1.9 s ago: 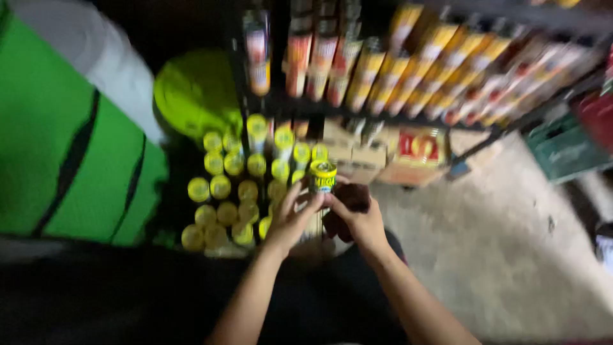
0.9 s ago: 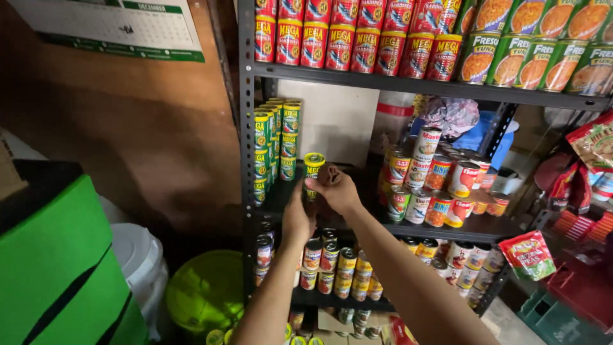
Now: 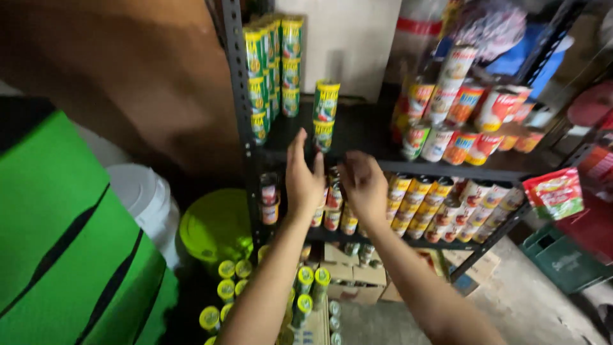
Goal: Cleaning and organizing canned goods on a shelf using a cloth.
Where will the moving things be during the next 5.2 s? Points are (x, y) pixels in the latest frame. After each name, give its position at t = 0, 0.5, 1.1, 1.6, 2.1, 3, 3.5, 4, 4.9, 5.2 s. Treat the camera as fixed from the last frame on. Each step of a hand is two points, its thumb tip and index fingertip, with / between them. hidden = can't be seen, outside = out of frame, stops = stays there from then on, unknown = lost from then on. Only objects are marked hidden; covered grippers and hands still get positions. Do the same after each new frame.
brown cloth: (352, 171) outside (316, 324) (345, 338) (301, 344) (309, 326) (316, 328) (315, 330) (325, 335) (325, 334)
green Mega sardine can: (303, 310) (295, 311) (304, 317) (312, 323) (297, 314) (297, 318) hidden hidden (297, 320) (293, 318)
left hand: (321, 159)/(305, 133) (302, 327)/(305, 310) outside/(306, 332) (305, 307)/(316, 316) (285, 315)/(301, 315) (287, 321)/(297, 320) (284, 325)/(312, 322) (289, 336)/(302, 335) (295, 324)/(304, 318) (292, 325)/(298, 316)
right hand: (338, 170)/(349, 159) outside (305, 330)/(313, 314) (349, 311)/(343, 325) outside/(293, 324) (315, 331)/(305, 331) (315, 344)/(305, 330) outside (318, 338)/(323, 340) (320, 339)/(327, 338)

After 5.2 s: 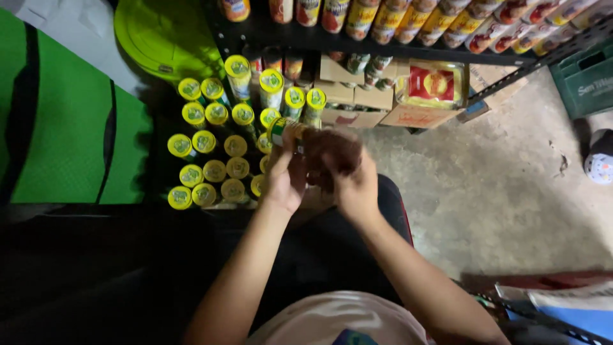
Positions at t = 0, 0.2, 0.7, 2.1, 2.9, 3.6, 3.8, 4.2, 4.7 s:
brown cloth: (328, 155) (320, 174) (324, 180) (328, 161) (350, 159) (351, 159) (346, 164) (334, 167) (412, 74)
green Mega sardine can: (286, 134) (286, 136) (292, 144) (299, 153) (308, 143) (300, 146) (291, 156) (298, 157) (388, 16)
left hand: (287, 140)/(295, 129) (277, 135)/(288, 127) (291, 144)/(293, 138) (316, 165)/(314, 137) (324, 151)/(312, 111) (282, 134)/(290, 109) (276, 144)/(295, 133) (282, 140)/(298, 134) (382, 67)/outside
right hand: (321, 160)/(330, 159) (316, 180)/(310, 162) (321, 182)/(320, 160) (323, 179)/(330, 148) (340, 164)/(347, 144) (323, 161)/(332, 147) (315, 167)/(322, 153) (297, 175)/(305, 154) (369, 67)/(392, 35)

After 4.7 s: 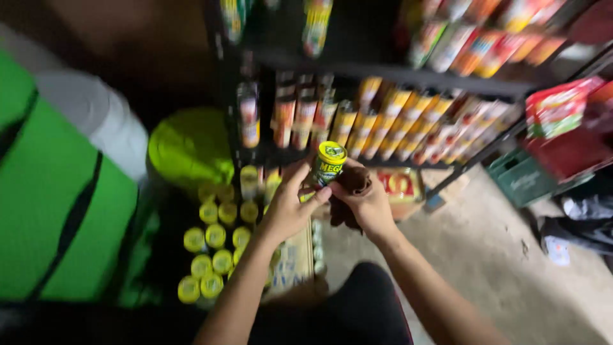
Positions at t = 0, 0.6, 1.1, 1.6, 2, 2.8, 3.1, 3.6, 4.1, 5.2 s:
brown cloth: (351, 192) outside (334, 17) (322, 74) (311, 72) (279, 19) (276, 21) (283, 27) (353, 93) (329, 269)
green Mega sardine can: (319, 11) (319, 11) (319, 11) (301, 5) outside outside outside outside outside hidden
green Mega sardine can: (314, 40) (314, 40) (314, 40) (299, 37) (290, 26) (260, 12) (257, 12) (261, 14) (261, 14) hidden
green Mega sardine can: (329, 164) outside outside outside outside outside outside outside hidden hidden
green Mega sardine can: hidden hidden hidden hidden hidden hidden hidden hidden (287, 229) (282, 252)
left hand: (332, 189)/(317, 152) (336, 59)/(284, 4) (309, 76)/(288, 38) (296, 75)/(277, 46) (305, 89)/(283, 62) (312, 89)/(293, 70) (310, 90)/(292, 72) (309, 96)/(291, 78) (308, 88)/(294, 60) (287, 267)/(293, 253)
right hand: (324, 190)/(336, 172) outside outside (294, 56)/(305, 51) (281, 46)/(294, 35) (262, 32)/(276, 28) (259, 32)/(277, 31) (263, 37)/(282, 34) (355, 81)/(361, 80) (335, 252)/(333, 257)

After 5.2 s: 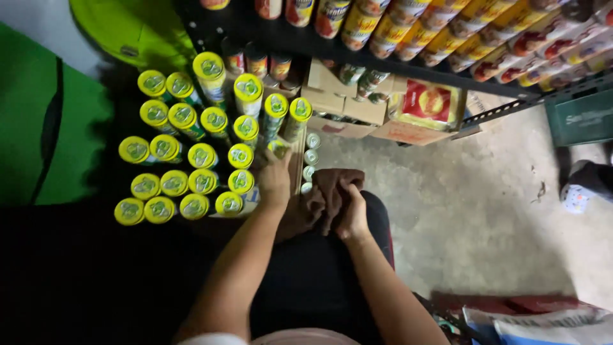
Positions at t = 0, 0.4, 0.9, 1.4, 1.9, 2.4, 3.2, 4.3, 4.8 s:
brown cloth: (326, 196) (334, 174) (298, 186) (288, 167) (276, 182) (284, 211) (283, 178) (331, 171) (316, 189)
green Mega sardine can: (278, 151) (330, 205) (314, 186) (295, 164) (274, 138) (276, 149) (274, 149) (281, 142) (281, 146)
left hand: (281, 168)/(291, 154) (336, 203)/(325, 193) (278, 156)/(296, 154) (268, 146)/(289, 146) (255, 131)/(282, 126) (261, 132)/(271, 125) (251, 134)/(283, 145) (279, 146)/(289, 145) (270, 151)/(286, 150)
right hand: (339, 179)/(334, 183) (343, 173)/(344, 168) (292, 198)/(286, 164) (291, 179)/(277, 148) (293, 208)/(274, 168) (291, 219)/(276, 220) (291, 192)/(285, 184) (307, 173)/(318, 167) (313, 170)/(316, 156)

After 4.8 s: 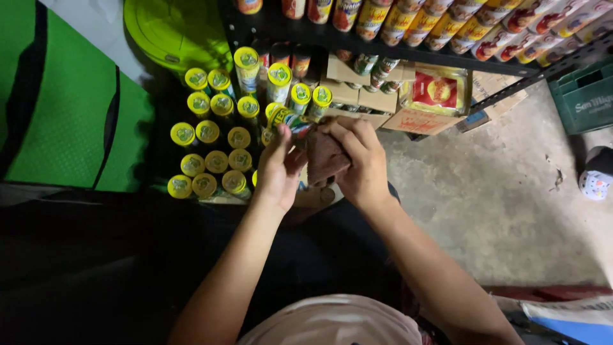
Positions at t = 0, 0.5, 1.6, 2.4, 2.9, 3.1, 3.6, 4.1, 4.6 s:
brown cloth: (326, 156) (364, 160) (357, 143) (355, 170) (348, 163) (341, 152) outside outside outside
green Mega sardine can: (288, 122) (292, 133) (320, 143) (303, 138) (289, 140) (297, 133) outside outside outside
left hand: (278, 130)/(292, 129) (317, 142)/(290, 109) (319, 152)/(325, 132) (323, 149)/(298, 118) (276, 128)/(285, 121) (284, 120)/(292, 114) outside outside outside
right hand: (321, 139)/(322, 125) (346, 151)/(363, 141) (339, 143)/(347, 141) (353, 152)/(347, 153) (320, 168)/(329, 152) (310, 157)/(322, 145) outside outside outside

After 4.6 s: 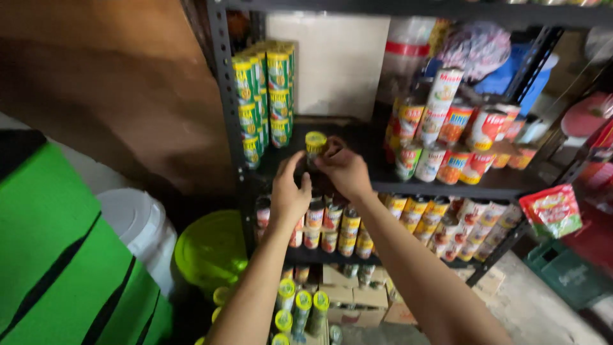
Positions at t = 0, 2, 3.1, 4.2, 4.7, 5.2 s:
brown cloth: (333, 149) outside outside (301, 326) outside (316, 341)
green Mega sardine can: (320, 305) (295, 318) (292, 317) hidden (277, 321) (283, 321)
left hand: (305, 176)/(303, 151) (285, 322)/(303, 315) (277, 306)/(303, 313) (281, 309)/(298, 314) (268, 309)/(280, 310) (289, 317)/(293, 322)
right hand: (313, 163)/(325, 163) outside/(294, 323) outside (307, 338)/(303, 331) outside/(308, 340) (314, 340)/(314, 327)

